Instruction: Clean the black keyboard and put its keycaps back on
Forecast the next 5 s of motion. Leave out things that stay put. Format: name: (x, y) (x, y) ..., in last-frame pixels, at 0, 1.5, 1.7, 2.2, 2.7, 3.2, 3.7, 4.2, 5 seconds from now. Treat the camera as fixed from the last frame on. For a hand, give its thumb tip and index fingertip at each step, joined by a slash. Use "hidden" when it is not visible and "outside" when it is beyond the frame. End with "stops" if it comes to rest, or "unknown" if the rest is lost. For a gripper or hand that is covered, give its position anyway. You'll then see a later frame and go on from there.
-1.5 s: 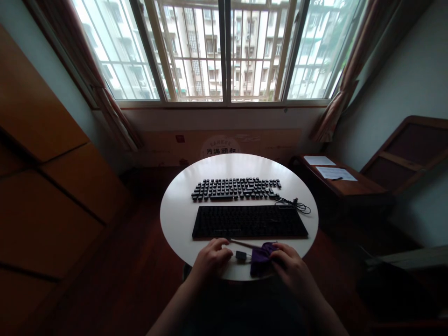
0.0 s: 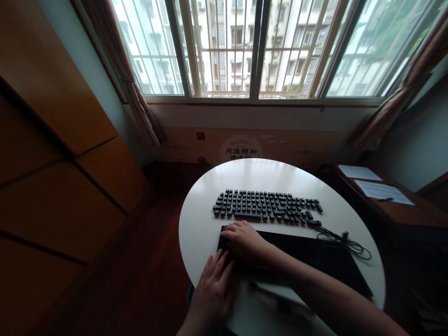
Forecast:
purple cleaning cloth: (224, 232) (228, 225) (228, 226) (250, 234) (266, 241) (256, 246) (232, 231) (250, 233) (324, 238)
left hand: (226, 284)/(235, 261) (237, 267)/(245, 251) (237, 267)/(245, 251) (237, 270)/(245, 253) (236, 270)/(242, 255) (237, 272)/(243, 255) (238, 271)/(241, 249) (237, 266)/(242, 247) (236, 266)/(242, 245)
right hand: (228, 242)/(223, 239) (231, 236)/(224, 236) (232, 236)/(227, 235) (270, 238)/(260, 240) (273, 237)/(263, 232) (256, 255)/(254, 243) (238, 233)/(233, 233) (257, 237)/(249, 237) (331, 240)/(322, 237)

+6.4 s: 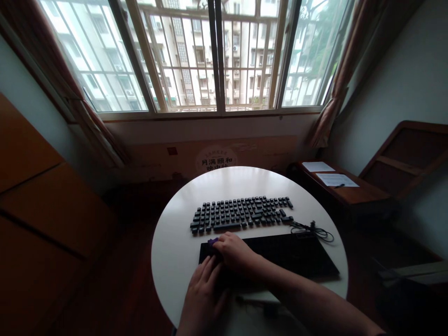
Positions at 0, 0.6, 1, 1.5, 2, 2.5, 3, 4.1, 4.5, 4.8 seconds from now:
purple cleaning cloth: (213, 243) (301, 237) (233, 241) (207, 250) (295, 244) (318, 234) (209, 250) (297, 239) (285, 246) (292, 259)
left hand: (221, 286)/(223, 262) (221, 286)/(223, 262) (220, 290)/(224, 271) (221, 287)/(224, 270) stops
right hand: (220, 253)/(216, 253) (314, 245)/(298, 241) (253, 246)/(240, 242) (213, 262)/(210, 262) (315, 252)/(296, 242) (329, 246)/(316, 237) (215, 278)/(207, 267) (304, 244)/(294, 236) (291, 258)/(283, 254) (303, 275)/(297, 277)

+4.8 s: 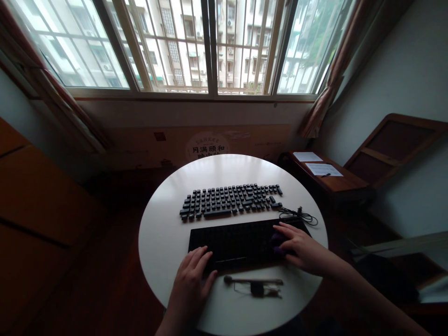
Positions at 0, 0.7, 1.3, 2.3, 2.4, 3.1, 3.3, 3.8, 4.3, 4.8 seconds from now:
purple cleaning cloth: (278, 243) (280, 225) (252, 230) (189, 261) (195, 254) (196, 249) (218, 241) (288, 235) (328, 226) (303, 233)
left hand: (211, 269)/(212, 252) (212, 270)/(213, 253) (212, 273)/(213, 255) (209, 276)/(214, 259) (209, 276)/(214, 259) (206, 281)/(215, 268) (207, 279)/(214, 267) stops
right hand: (288, 256)/(281, 258) (283, 228)/(278, 223) (257, 234)/(252, 232) (201, 268)/(191, 265) (206, 262)/(196, 258) (201, 249)/(198, 250) (222, 247)/(221, 249) (298, 232)/(290, 230) (332, 227)/(330, 226) (304, 236)/(301, 236)

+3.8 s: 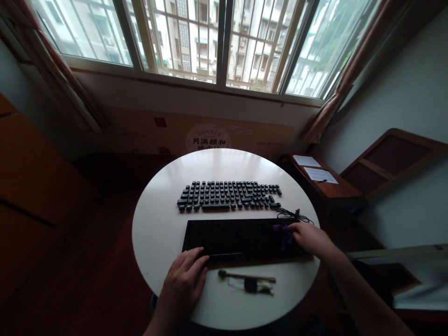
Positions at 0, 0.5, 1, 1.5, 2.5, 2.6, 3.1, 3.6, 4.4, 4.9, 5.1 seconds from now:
purple cleaning cloth: (283, 234) (324, 229) (299, 234) (268, 233) (222, 236) (211, 237) (196, 240) (217, 246) (275, 238) (190, 254) (191, 256)
left hand: (202, 267)/(209, 257) (202, 268)/(209, 257) (202, 268)/(208, 257) (203, 270)/(209, 262) (205, 278)/(211, 267) (205, 279)/(211, 266) (198, 277)/(205, 277) (198, 275)/(204, 272) (182, 280)/(189, 274) (176, 297)/(187, 281) (175, 299)/(187, 284)
right hand: (295, 232)/(286, 230) (327, 231)/(325, 229) (300, 237)/(296, 237) (266, 242)/(260, 239) (214, 248)/(212, 249) (205, 251)/(204, 251) (190, 260)/(184, 262) (234, 253)/(226, 253) (279, 240)/(277, 234) (204, 253)/(193, 244) (202, 258)/(192, 250)

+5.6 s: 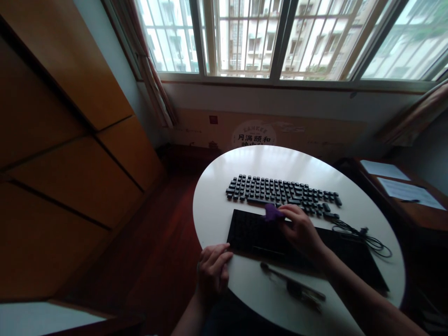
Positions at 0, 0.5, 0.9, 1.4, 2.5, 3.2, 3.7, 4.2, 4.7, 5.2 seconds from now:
purple cleaning cloth: (273, 215) (241, 225) (250, 225) (244, 225) (237, 222) (238, 221) (251, 226) (385, 264) (369, 251) (370, 264)
left hand: (224, 265)/(233, 257) (223, 265)/(232, 258) (224, 265)/(233, 257) (224, 265)/(233, 257) (235, 264)/(243, 246) (236, 262)/(245, 244) (238, 253)/(241, 231) stops
right hand: (278, 220)/(273, 218) (248, 232)/(240, 229) (258, 242)/(249, 239) (247, 238)/(249, 241) (242, 231)/(234, 228) (239, 224)/(238, 224) (258, 227)/(259, 228) (410, 273)/(400, 268) (367, 254)/(357, 245) (363, 269)/(356, 265)

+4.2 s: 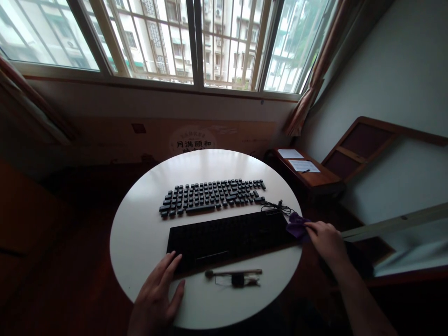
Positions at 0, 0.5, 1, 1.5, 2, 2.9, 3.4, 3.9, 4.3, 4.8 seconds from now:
purple cleaning cloth: (296, 227) (286, 222) (286, 233) (196, 247) (266, 225) (271, 244) (232, 226) (241, 226) (235, 230) (229, 236)
left hand: (180, 280)/(181, 256) (179, 280)/(181, 257) (177, 282)/(181, 258) (178, 282)/(181, 262) stops
right hand: (307, 227)/(303, 225) (285, 225)/(280, 220) (283, 239)/(279, 238) (198, 288)/(183, 280) (285, 226)/(281, 218) (277, 239)/(275, 236) (229, 244)/(221, 235) (244, 229)/(238, 226) (241, 234)/(235, 234) (235, 244)/(227, 243)

